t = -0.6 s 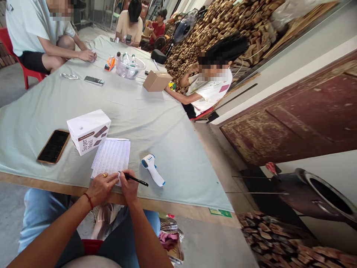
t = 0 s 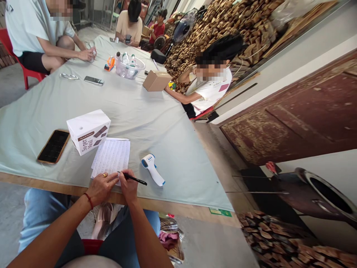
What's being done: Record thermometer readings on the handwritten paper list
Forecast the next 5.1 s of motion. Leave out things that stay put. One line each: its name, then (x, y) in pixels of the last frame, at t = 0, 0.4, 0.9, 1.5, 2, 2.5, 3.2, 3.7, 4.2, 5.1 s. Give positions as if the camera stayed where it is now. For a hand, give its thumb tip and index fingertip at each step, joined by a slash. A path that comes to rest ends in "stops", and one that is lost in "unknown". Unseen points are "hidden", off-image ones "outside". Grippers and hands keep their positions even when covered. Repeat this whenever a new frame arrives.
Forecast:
white Super Meal box: (89, 132) (89, 132) (89, 132) (89, 132) (89, 132) (89, 132) (88, 131) (88, 131) (90, 133) (93, 138)
black pen: (133, 178) (134, 178) (135, 178) (134, 178) (134, 178) (141, 183) (135, 179) (133, 179) (141, 184) (125, 156)
left hand: (110, 183)/(118, 180) (110, 183)/(118, 180) (110, 183)/(118, 180) (110, 183)/(118, 180) (110, 182)/(118, 179) (110, 178)/(113, 176) (87, 150)/(71, 141) (88, 150)/(73, 141) unknown
right hand: (122, 173)/(121, 176) (122, 173)/(121, 176) (123, 172)/(122, 175) (123, 173)/(122, 176) (122, 173)/(121, 176) (131, 171)/(130, 170) (123, 173)/(122, 175) (123, 173)/(121, 175) (131, 172)/(130, 171) (145, 169)/(151, 164)

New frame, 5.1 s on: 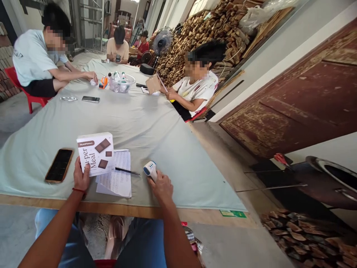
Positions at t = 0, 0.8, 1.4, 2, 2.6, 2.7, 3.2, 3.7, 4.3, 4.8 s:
white Super Meal box: (96, 153) (94, 148) (92, 146) (94, 147) (96, 151) stops
black pen: (127, 171) (127, 171) (127, 171) (127, 171) (127, 170) (127, 170) (147, 184) (145, 185) stops
white and blue infrared thermometer: (152, 172) (107, 168) (108, 167) (143, 163) (157, 173) stops
left hand: (87, 164)/(81, 155) (87, 159)/(87, 155) (87, 158)/(86, 155) (88, 159)/(86, 154) (89, 161)/(87, 156) stops
right hand: (150, 178)/(155, 172) (102, 174)/(102, 179) (102, 173)/(102, 177) (138, 169)/(142, 163) (133, 173)/(131, 172) (134, 174)/(132, 175) (135, 179)/(134, 180) (133, 182)/(132, 184) stops

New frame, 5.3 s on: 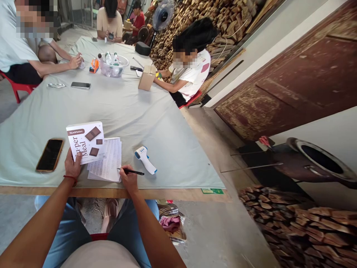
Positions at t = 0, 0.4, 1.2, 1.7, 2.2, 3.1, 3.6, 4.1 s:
right hand: (122, 169)/(121, 172) (122, 169)/(121, 172) (122, 169)/(121, 172) (122, 169)/(122, 172) (122, 170)/(122, 172) (123, 169)/(122, 172) (124, 169)/(123, 172) (131, 164)/(128, 161)

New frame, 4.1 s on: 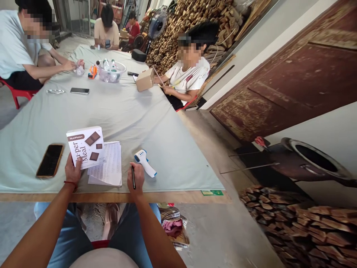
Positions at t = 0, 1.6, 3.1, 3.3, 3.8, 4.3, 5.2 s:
black pen: (133, 177) (126, 158) stops
white and blue infrared thermometer: (144, 162) hidden (118, 166) (136, 167) (144, 167) (146, 159) (148, 164)

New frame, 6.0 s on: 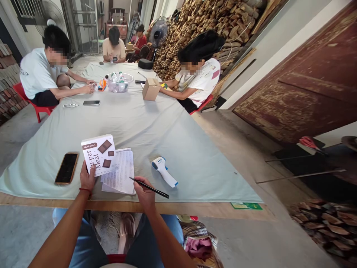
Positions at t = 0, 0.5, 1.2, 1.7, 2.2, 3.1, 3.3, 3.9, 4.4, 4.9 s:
black pen: (150, 188) (144, 187) (144, 185) (142, 186) stops
right hand: (135, 182)/(134, 180) (130, 182)/(129, 181) (130, 181)/(129, 180) (130, 183)/(129, 183) stops

